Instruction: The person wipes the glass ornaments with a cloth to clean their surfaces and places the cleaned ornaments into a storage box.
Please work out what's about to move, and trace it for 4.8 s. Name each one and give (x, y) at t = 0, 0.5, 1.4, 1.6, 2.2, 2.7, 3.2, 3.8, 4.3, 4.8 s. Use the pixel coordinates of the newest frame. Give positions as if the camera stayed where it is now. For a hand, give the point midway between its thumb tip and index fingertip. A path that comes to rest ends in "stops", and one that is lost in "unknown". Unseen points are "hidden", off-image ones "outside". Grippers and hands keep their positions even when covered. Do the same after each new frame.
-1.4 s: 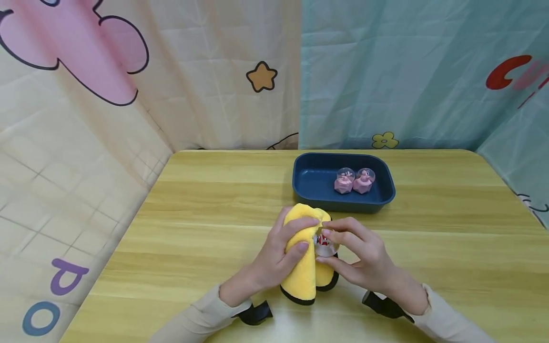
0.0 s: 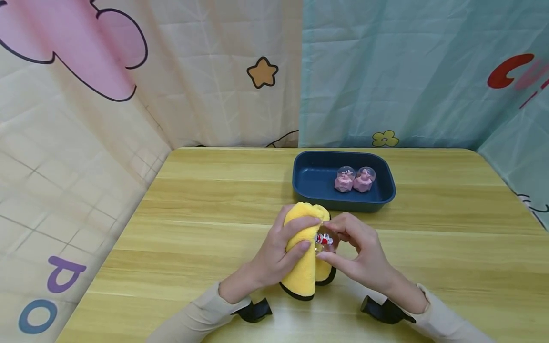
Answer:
left hand: (313, 233) (313, 231) (312, 228) (312, 228) (314, 235) (317, 243) (314, 241) (313, 237) (311, 224) (305, 216)
right hand: (319, 245) (320, 248) (318, 253) (317, 252) (319, 251) (321, 246) (319, 247) (316, 257) (312, 253) (319, 242)

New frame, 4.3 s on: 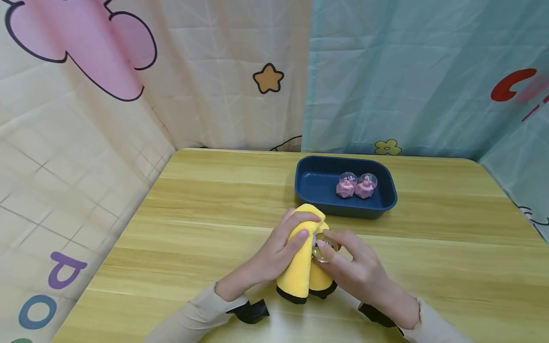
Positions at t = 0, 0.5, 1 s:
yellow cloth with black trim: (305, 253) (303, 249) (284, 243)
glass globe ornament with white base: (323, 248) (325, 240) (335, 188)
left hand: (314, 227) (308, 218) (281, 215)
right hand: (315, 254) (322, 243) (334, 190)

